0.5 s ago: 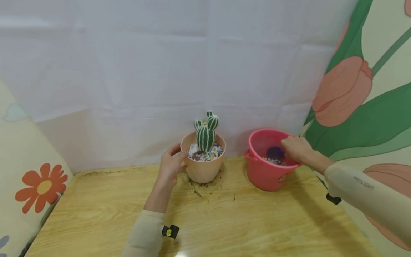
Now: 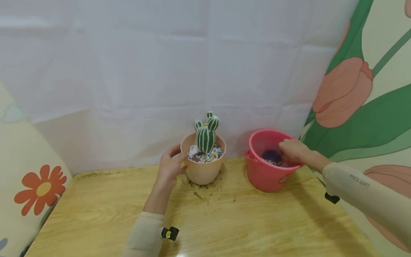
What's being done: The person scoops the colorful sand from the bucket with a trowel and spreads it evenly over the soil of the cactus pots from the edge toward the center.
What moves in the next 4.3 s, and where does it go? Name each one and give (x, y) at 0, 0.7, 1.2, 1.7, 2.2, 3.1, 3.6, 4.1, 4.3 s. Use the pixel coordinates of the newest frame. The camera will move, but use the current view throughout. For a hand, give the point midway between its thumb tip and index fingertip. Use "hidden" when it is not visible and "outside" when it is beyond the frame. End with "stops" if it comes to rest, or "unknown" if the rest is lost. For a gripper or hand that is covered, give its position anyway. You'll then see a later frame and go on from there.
purple trowel with pink handle: (275, 155) (276, 157) (276, 157) (276, 156) (278, 156) (285, 147) (268, 145) (235, 149) (224, 149)
right hand: (269, 154) (271, 157) (270, 157) (269, 156) (273, 156) (276, 146) (261, 146) (229, 151) (220, 150)

